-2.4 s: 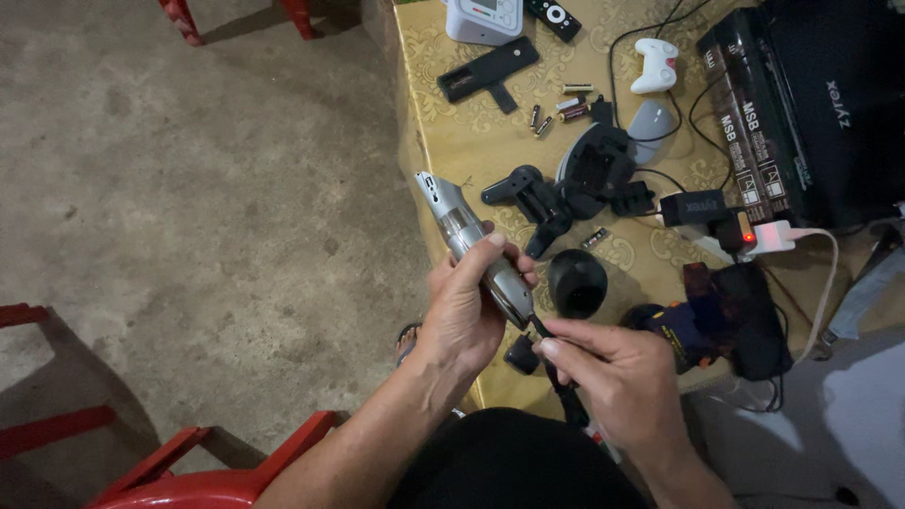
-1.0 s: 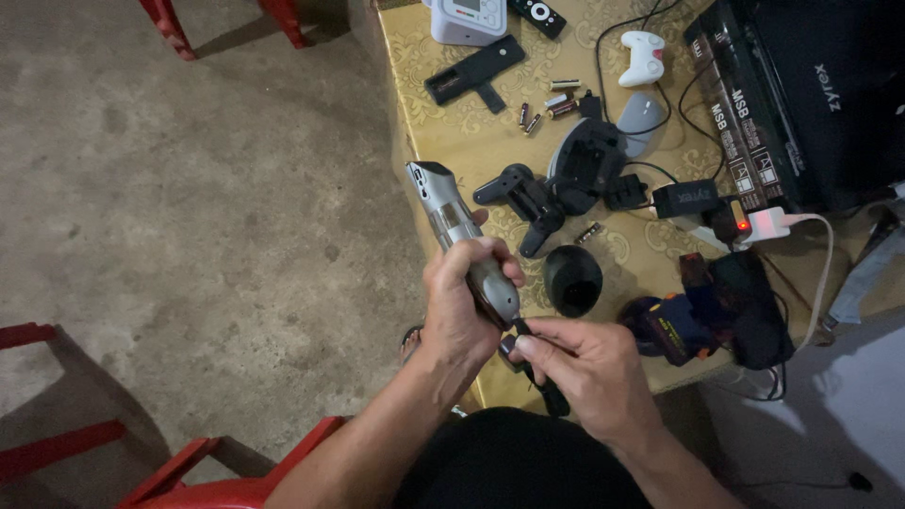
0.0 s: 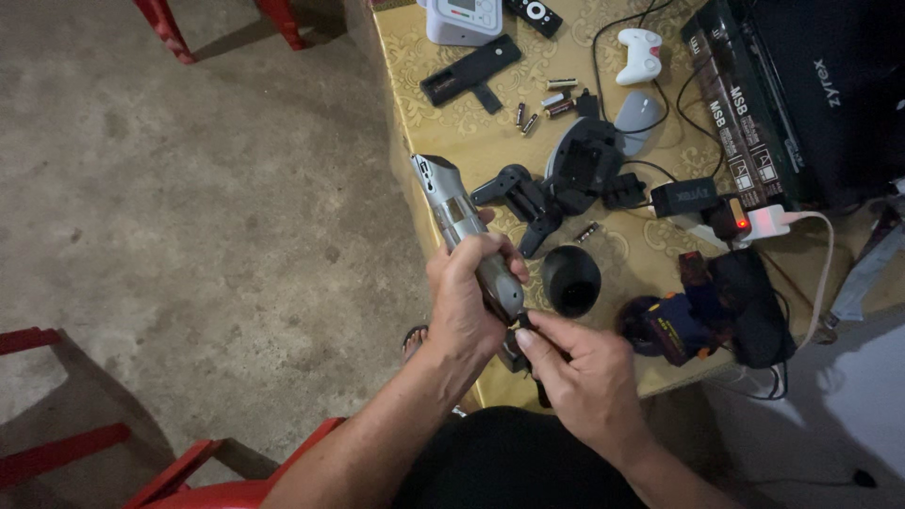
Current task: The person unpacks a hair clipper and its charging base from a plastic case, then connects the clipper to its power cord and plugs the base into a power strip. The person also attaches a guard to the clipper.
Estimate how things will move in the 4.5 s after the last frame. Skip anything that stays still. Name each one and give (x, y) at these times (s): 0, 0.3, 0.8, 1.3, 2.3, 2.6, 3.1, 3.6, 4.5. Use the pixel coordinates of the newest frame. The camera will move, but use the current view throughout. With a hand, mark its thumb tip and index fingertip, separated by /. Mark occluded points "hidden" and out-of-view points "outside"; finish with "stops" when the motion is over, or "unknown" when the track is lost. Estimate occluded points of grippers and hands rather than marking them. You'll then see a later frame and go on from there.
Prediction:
silver hair clipper: (468, 236) (465, 236) (463, 246) (464, 243) (480, 222) (496, 216) (497, 231) (498, 229) (489, 245)
black power cord with adapter: (534, 373) (534, 373) (536, 376) (535, 378) (533, 379) (523, 378) (518, 380) (516, 381) (509, 361)
left hand: (493, 240)/(488, 213) (487, 237)/(486, 211) (477, 233)/(485, 224) (480, 238)/(483, 214) (470, 229)/(494, 222) (507, 222)/(516, 224) (515, 219)/(517, 229) (521, 218)/(527, 227) (479, 212)/(497, 229)
right hand: (523, 336)/(517, 310) (526, 334)/(526, 307) (525, 336)/(527, 307) (526, 332)/(529, 301) (540, 331)/(537, 303) (555, 327)/(541, 296) (546, 325)/(523, 312) (538, 322)/(517, 318) (532, 308)/(515, 310)

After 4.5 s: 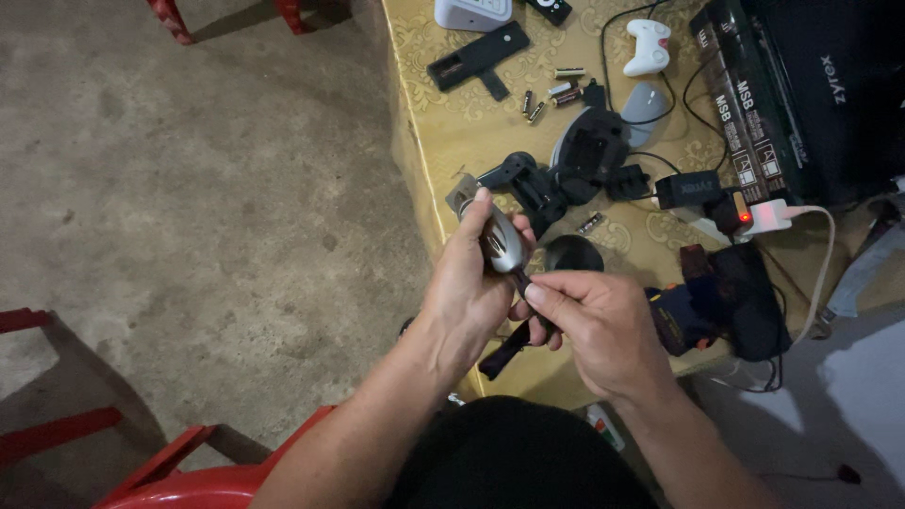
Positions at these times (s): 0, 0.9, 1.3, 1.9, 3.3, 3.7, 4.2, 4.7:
silver hair clipper: (489, 228) (471, 228) (477, 243) (467, 237) (454, 204) (455, 193) (473, 191) (521, 156)
black power cord with adapter: (511, 345) (513, 350) (507, 350) (505, 354) (494, 348) (494, 340) (501, 339) (545, 330)
left hand: (479, 194)/(498, 211) (476, 211)/(481, 222) (471, 213)/(485, 226) (466, 213)/(478, 225) (477, 199)/(483, 212) (480, 188)/(485, 203) (499, 182)/(509, 201) (549, 162)/(552, 163)
right hand: (534, 291)/(516, 293) (525, 292)/(510, 291) (519, 292)/(503, 288) (516, 297)/(501, 293) (517, 299)/(510, 287) (515, 287)/(507, 280) (527, 289)/(517, 279) (563, 286)/(565, 262)

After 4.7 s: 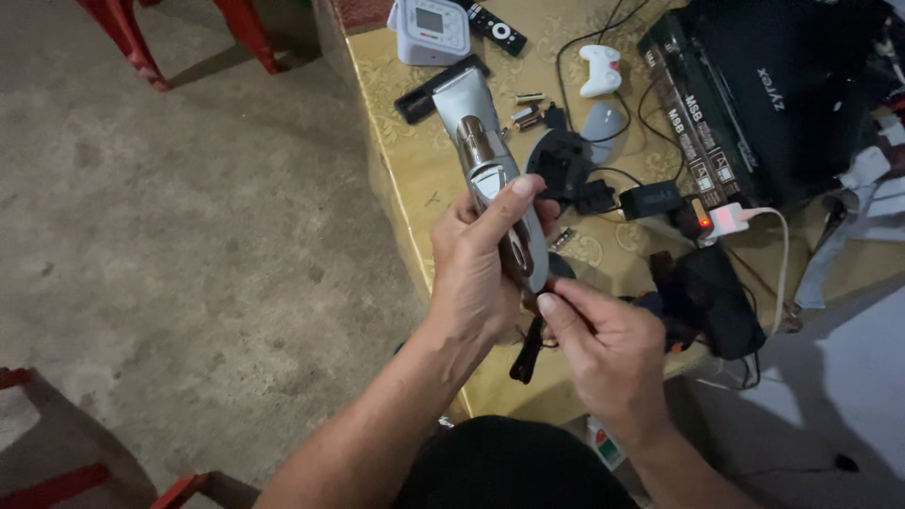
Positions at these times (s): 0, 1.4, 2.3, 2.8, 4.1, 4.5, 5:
silver hair clipper: (493, 180) (463, 249) (448, 258) (446, 261) (443, 253) (436, 244) (443, 255)
black power cord with adapter: (532, 344) (512, 342) (483, 356) stops
left hand: (521, 184)/(523, 183) (440, 221)/(463, 231) (415, 232)/(444, 237) (414, 229)/(440, 239) (413, 220)/(443, 236) (411, 216)/(442, 229) (412, 224)/(439, 234)
right hand: (544, 300)/(544, 275) (517, 307)/(506, 322) (494, 294)/(482, 309) (494, 300)/(482, 314) (492, 302)/(473, 304) (492, 304)/(474, 302) (494, 304)/(478, 294)

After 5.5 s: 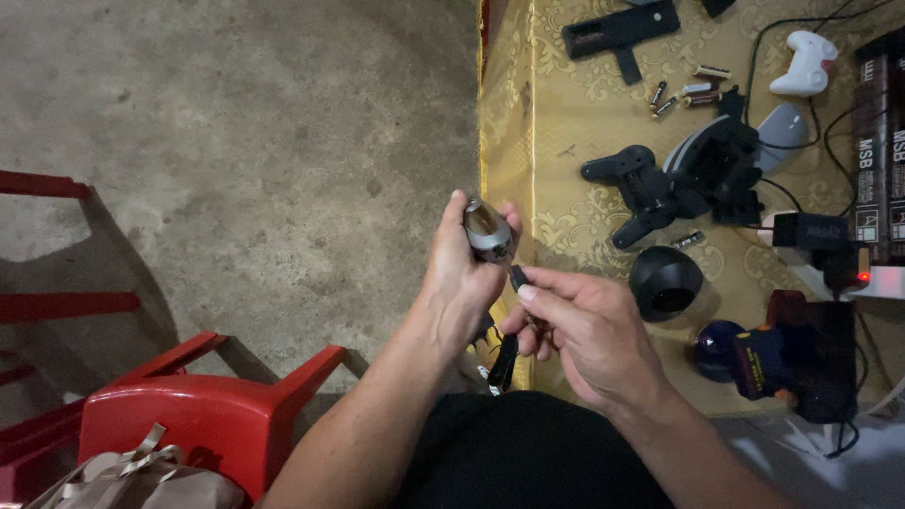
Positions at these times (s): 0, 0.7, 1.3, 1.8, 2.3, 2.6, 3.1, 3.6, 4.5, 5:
silver hair clipper: (485, 229) (484, 226) (478, 223) (476, 212) (477, 217) (476, 216) (475, 218) (475, 219) stops
left hand: (456, 194)/(487, 204) (454, 195)/(487, 205) (444, 181)/(479, 200) (451, 174)/(482, 195) (451, 178)/(487, 201) (449, 181)/(482, 201) (450, 184)/(483, 204) (454, 186)/(482, 206) (446, 187)/(475, 204) (444, 187)/(474, 202)
right hand: (531, 292)/(509, 272) (524, 285)/(500, 268) (525, 292)/(500, 285) (525, 294)/(505, 296) (526, 302)/(502, 287) (525, 299)/(503, 288) (524, 300)/(503, 290) (523, 300)/(502, 293) (523, 295)/(504, 280) (522, 293)/(500, 290)

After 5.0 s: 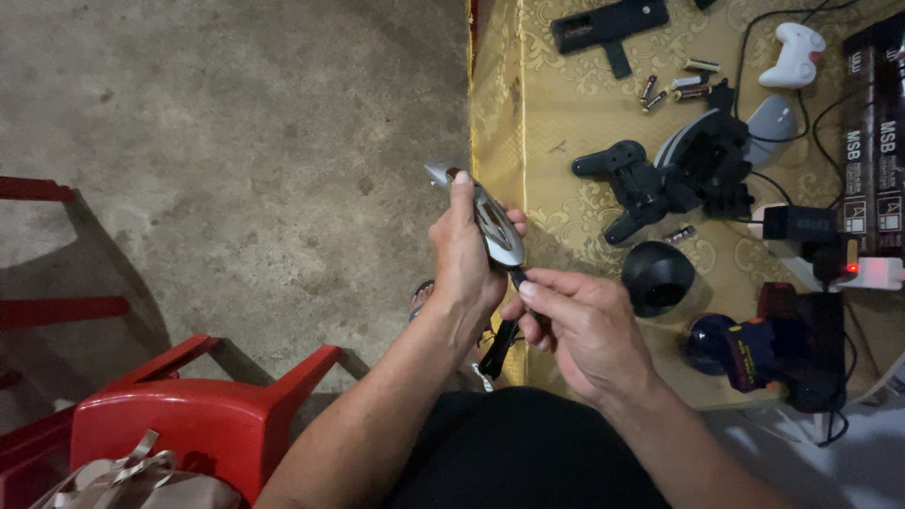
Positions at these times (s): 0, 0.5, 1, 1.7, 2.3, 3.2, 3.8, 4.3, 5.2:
silver hair clipper: (484, 216) (493, 216) (550, 211) (692, 203) (717, 235) (646, 261) (651, 229) (660, 237) (710, 201)
black power cord with adapter: (502, 341) (507, 341) (576, 347) (684, 386) (702, 372) (664, 362) (659, 349) (665, 347) (668, 342)
round black charging base: (656, 277) (656, 277) (656, 277) (656, 277) (656, 277) (656, 277) (656, 277) (656, 277) (706, 265)
left hand: (457, 176)/(487, 193) (467, 171)/(495, 192) (519, 148)/(571, 187) (606, 173)/(618, 172) (626, 204)/(633, 219) (611, 252)/(595, 250) (606, 244)/(580, 231) (598, 276)/(579, 226) (638, 290)/(652, 230)
right hand: (531, 287)/(508, 283) (534, 289)/(510, 280) (640, 313)/(629, 278) (775, 356)/(752, 325) (803, 348)/(779, 318) (730, 324)/(720, 297) (728, 317)/(714, 292) (741, 323)/(726, 302) (750, 328)/(735, 305)

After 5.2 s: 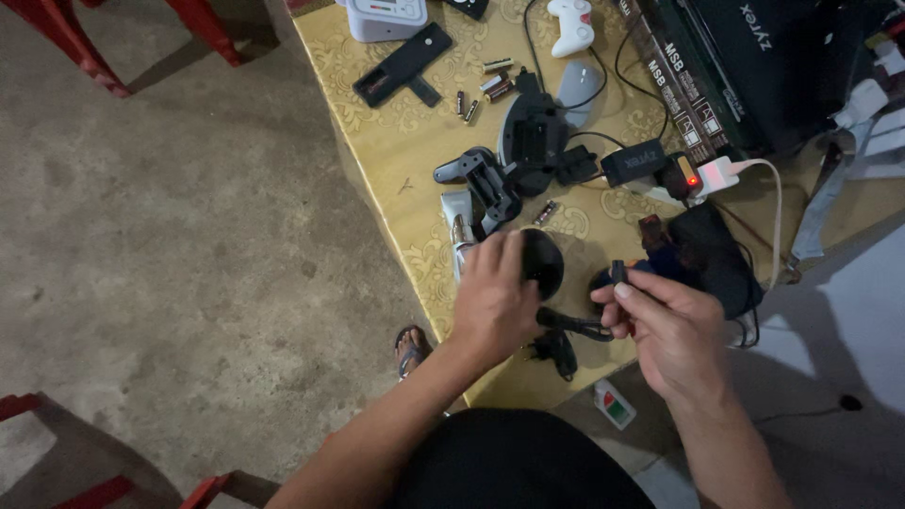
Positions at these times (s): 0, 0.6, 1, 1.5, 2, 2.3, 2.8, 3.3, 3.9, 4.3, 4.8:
black power cord with adapter: (570, 328) (578, 343) (547, 348) (545, 350) (551, 353) (546, 349) (552, 344) (558, 360) (575, 360) (554, 344) (544, 350)
round black charging base: (537, 264) (543, 256) (518, 281) (488, 296) (492, 299) (490, 292) (496, 310) (496, 306) (541, 308) (527, 294) (525, 289)
left hand: (528, 291)/(514, 236) (531, 257)/(510, 201) (474, 278)/(513, 238) (454, 241)/(510, 239) (458, 244)/(509, 244) (419, 257)/(494, 227) (457, 287)/(525, 245) (444, 237)/(529, 252) (479, 249)/(543, 270) (476, 236)/(536, 265) (493, 235)/(525, 254)
right hand: (627, 289)/(611, 273) (626, 295)/(616, 276) (590, 308)/(576, 287) (580, 310)/(566, 289) (588, 313)/(575, 289) (584, 306)/(566, 295) (572, 347)/(568, 316) (583, 348)/(582, 312) (591, 298)/(592, 268) (575, 313)/(579, 284) (578, 311)/(568, 283)

